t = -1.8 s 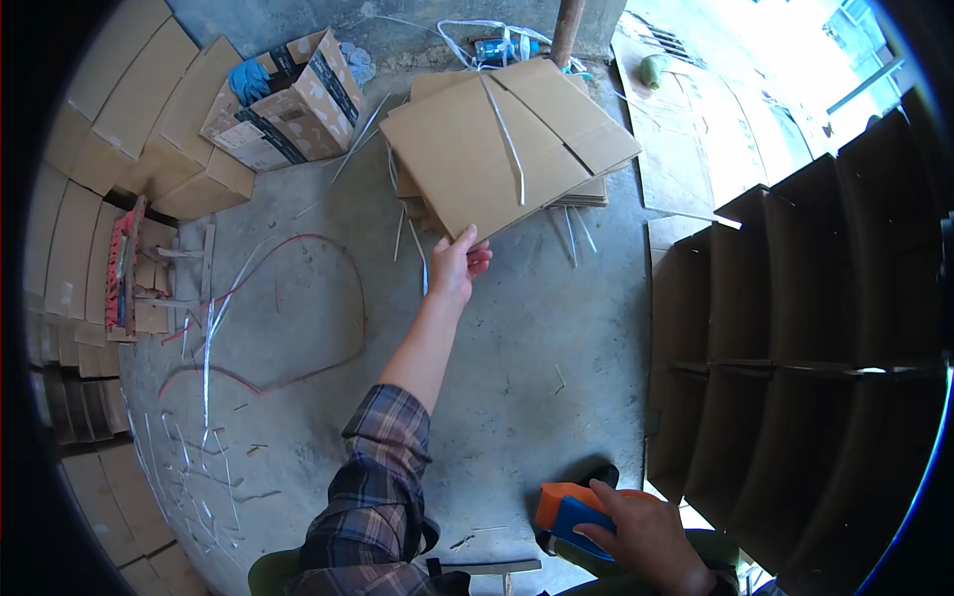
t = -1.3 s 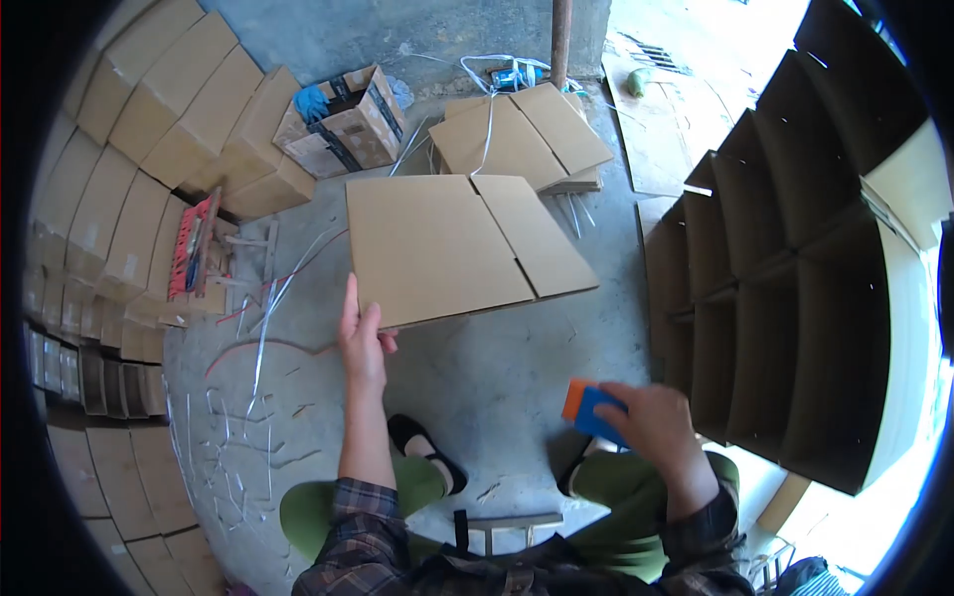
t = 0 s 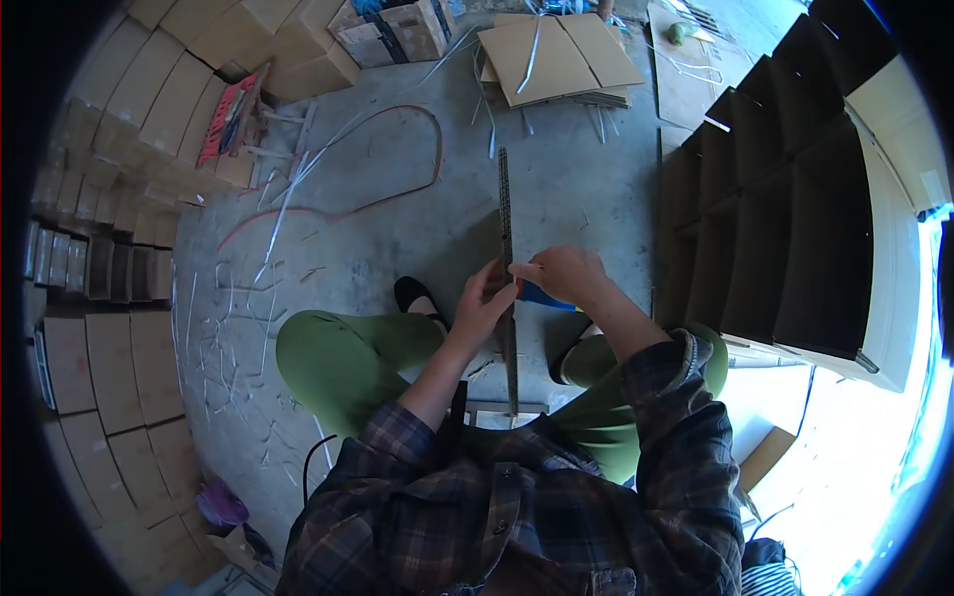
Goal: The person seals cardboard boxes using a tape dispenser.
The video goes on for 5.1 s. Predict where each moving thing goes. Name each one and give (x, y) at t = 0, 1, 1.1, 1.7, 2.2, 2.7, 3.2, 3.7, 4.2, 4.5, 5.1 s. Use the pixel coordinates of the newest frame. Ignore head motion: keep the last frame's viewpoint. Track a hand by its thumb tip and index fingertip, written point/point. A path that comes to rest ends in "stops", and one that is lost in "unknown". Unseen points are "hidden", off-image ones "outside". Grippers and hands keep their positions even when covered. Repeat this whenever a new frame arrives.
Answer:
brown cardboard box: (507, 268) (493, 278) (494, 275) (490, 285) (491, 274) (489, 276) (491, 278) (489, 278) (490, 279) (490, 276) (500, 279)
blue and orange tape dispenser: (549, 295) (592, 328) (594, 323) (606, 321) (605, 321) (604, 328) (606, 324) (608, 318) (606, 293) (592, 277) (572, 286)
left hand: (515, 287)/(495, 257) (433, 231)/(427, 223) (442, 228)/(435, 218) (448, 244)/(432, 218) (514, 363)/(505, 359) (516, 320)/(512, 309) (522, 250)/(518, 203) (530, 249)/(517, 227) (503, 244)/(516, 251) (504, 246)/(512, 254) (472, 288)/(444, 254)
right hand: (516, 270)/(538, 279) (545, 315)/(566, 324) (542, 309)/(566, 317) (540, 326)/(560, 329) (545, 321)/(563, 323) (543, 324)/(564, 325) (540, 323)/(565, 326) (538, 322)/(560, 322) (540, 284)/(574, 282) (521, 270)/(554, 266) (524, 276)/(555, 271)

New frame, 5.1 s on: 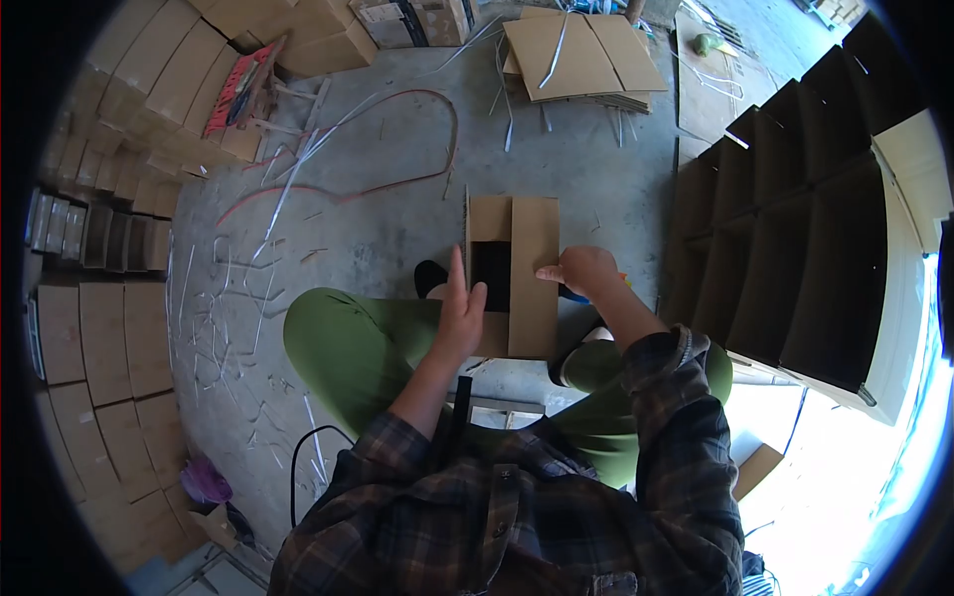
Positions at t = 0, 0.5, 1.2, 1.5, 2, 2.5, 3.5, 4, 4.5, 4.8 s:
blue and orange tape dispenser: (584, 291) (578, 294) (572, 293) (603, 238) (488, 218) (487, 221) (483, 229) (492, 229) stops
left hand: (485, 286)/(458, 248) (520, 291)/(499, 249) (520, 327)/(514, 284) (521, 331)/(513, 287) (520, 331)/(513, 285) (420, 243)/(446, 244) (444, 220)/(453, 227) (445, 222)/(455, 229) (469, 225)/(472, 232) (471, 237)/(463, 238)
right hand: (537, 276)/(568, 273) (537, 277)/(567, 280) (536, 279)/(565, 278) (591, 231)/(597, 217) (500, 202)/(504, 192) (495, 208)/(499, 201) (491, 217)/(495, 209) (499, 215)/(504, 206) (505, 215)/(513, 207) (505, 215)/(513, 206)

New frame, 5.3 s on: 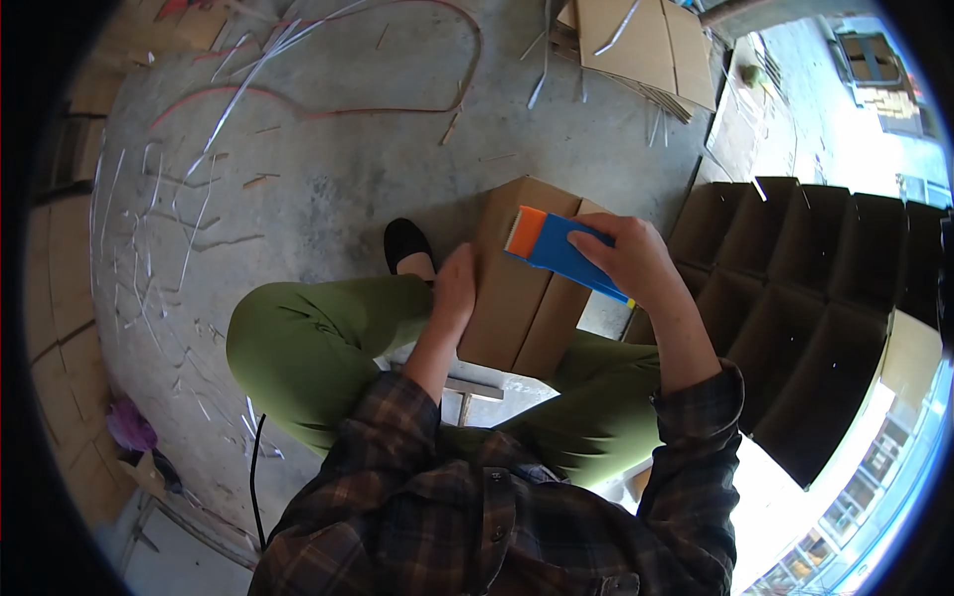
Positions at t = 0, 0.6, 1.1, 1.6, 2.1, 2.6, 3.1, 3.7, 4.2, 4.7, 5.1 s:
brown cardboard box: (528, 283) (548, 277) (541, 278) (546, 277) (546, 268) stops
blue and orange tape dispenser: (566, 252) (580, 249) (580, 254) (586, 254) (660, 275) (690, 288) (632, 259) (629, 263) (643, 360) (595, 373) (579, 364)
left hand: (470, 251)/(478, 249) (555, 377)/(594, 338) (581, 350)/(603, 324) (579, 331)/(588, 321) (577, 325)/(590, 316) (579, 323)/(593, 315) (578, 321)/(593, 312) (582, 325)/(594, 317) (540, 312)/(562, 317) (518, 319)/(545, 338) (484, 300)/(492, 308)
right hand: (578, 239)/(581, 222) (586, 233)/(588, 220) (586, 241)/(583, 226) (597, 248)/(592, 226) (675, 271)/(669, 253) (696, 285)/(694, 270) (634, 251)/(633, 240) (631, 251)/(633, 250) (669, 358)/(662, 336) (619, 371)/(610, 346) (599, 364)/(592, 338)

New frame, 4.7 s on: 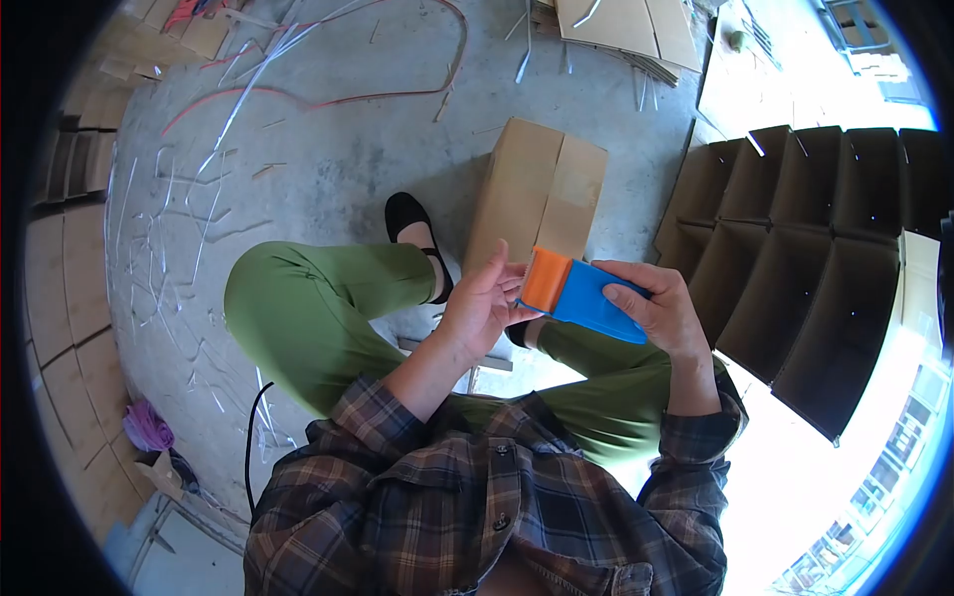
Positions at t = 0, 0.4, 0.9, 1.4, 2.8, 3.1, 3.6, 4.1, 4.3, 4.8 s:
brown cardboard box: (537, 209) (537, 209) (537, 209) (539, 220) (552, 221) (551, 219) (546, 221) stops
blue and orange tape dispenser: (583, 295) (566, 289) (569, 277) (566, 274) (586, 274) (603, 283) (680, 317) (608, 279) (613, 281) (631, 285)
left hand: (501, 248)/(532, 270) (470, 237)/(479, 247) (445, 222)/(452, 230) (471, 239)/(462, 232) (534, 292)/(561, 214) stops
right hand: (607, 290)/(596, 267) (586, 285)/(578, 262) (585, 270)/(582, 252) (580, 266)/(582, 248) (595, 269)/(593, 250) (617, 281)/(613, 261) (689, 312)/(687, 297) (613, 272)/(614, 263) (606, 266)/(608, 262) (594, 264)/(597, 266)

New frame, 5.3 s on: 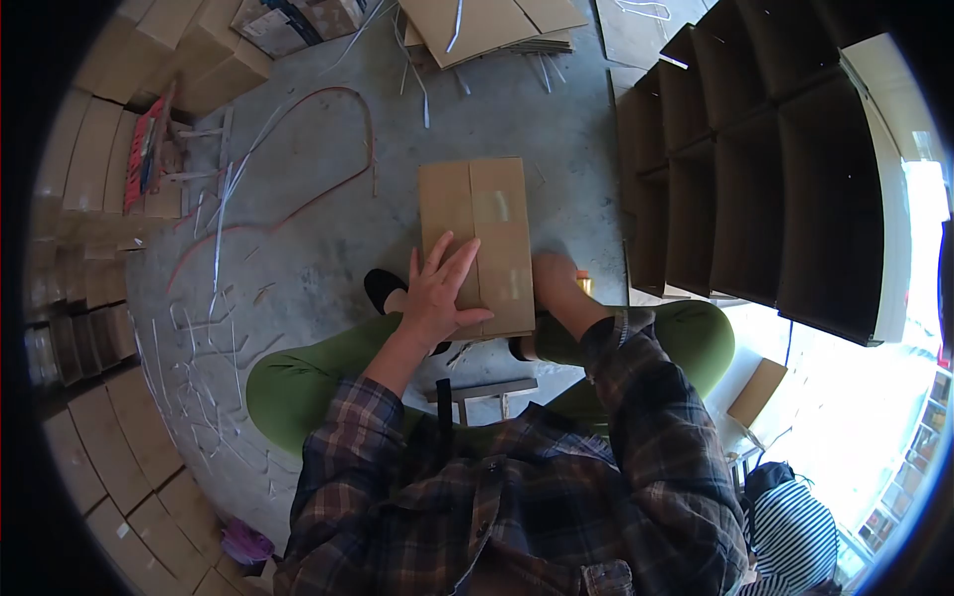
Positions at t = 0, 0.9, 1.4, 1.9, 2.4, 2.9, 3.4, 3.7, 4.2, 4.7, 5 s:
blue and orange tape dispenser: (577, 282) (484, 163) (556, 182) (590, 195) (556, 210) (488, 240) (447, 253) (425, 262) (413, 267) stops
left hand: (484, 317)/(472, 242) (443, 284)/(484, 298) (461, 295)/(483, 318) (430, 228)/(409, 199) (413, 221)/(395, 203) (421, 235)/(443, 241) (402, 243)/(412, 249) (348, 258)/(352, 261) (333, 262)/(337, 266) (350, 259)/(353, 263) (384, 255)/(390, 256)
right hand: (535, 268)/(536, 270) (465, 190)/(468, 189) (567, 163)/(567, 149) (614, 174)/(609, 165) (576, 188)/(570, 176) (495, 227)/(500, 208) (452, 250)/(453, 222) (430, 259)/(432, 235) (417, 262)/(417, 237) (410, 258)/(414, 237) (410, 257)/(414, 236)

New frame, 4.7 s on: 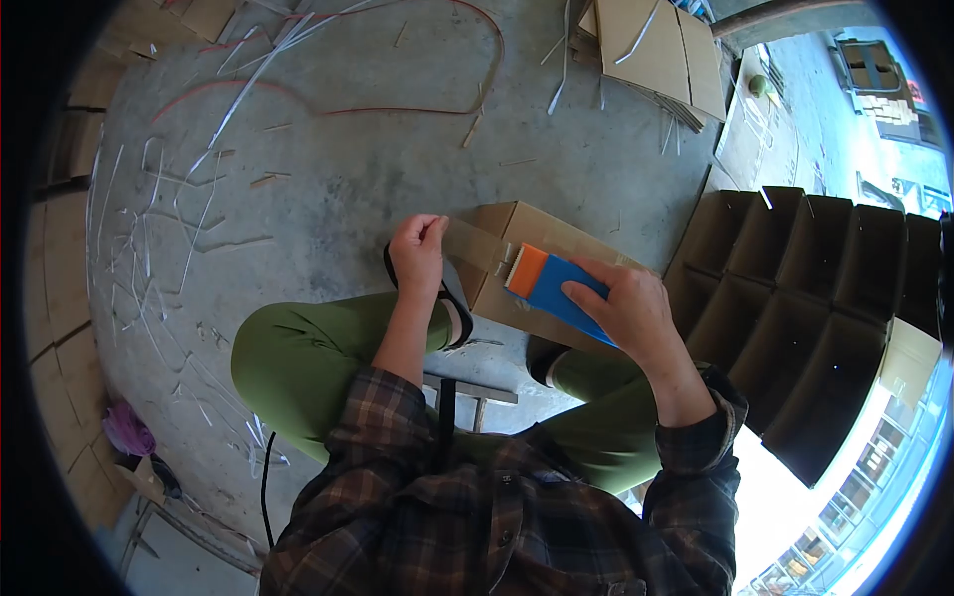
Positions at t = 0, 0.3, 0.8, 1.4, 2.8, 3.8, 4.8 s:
brown cardboard box: (546, 277) (554, 276) (557, 275) (552, 278) (552, 282) (535, 273) (510, 259)
blue and orange tape dispenser: (566, 292) (561, 289) (562, 290) (567, 291) (692, 340) (684, 338) (639, 305)
left hand: (442, 218)/(440, 222) (475, 231)/(476, 233) (479, 237)/(470, 229) (476, 239)/(485, 235) (510, 247)/(502, 220) (632, 330)/(680, 289) (621, 318)/(623, 299)
right hand: (574, 290)/(578, 265) (571, 286)/(574, 261) (575, 288)/(577, 263) (575, 285)/(579, 263) (696, 341)/(695, 321) (690, 340)/(688, 318) (636, 295)/(632, 283)

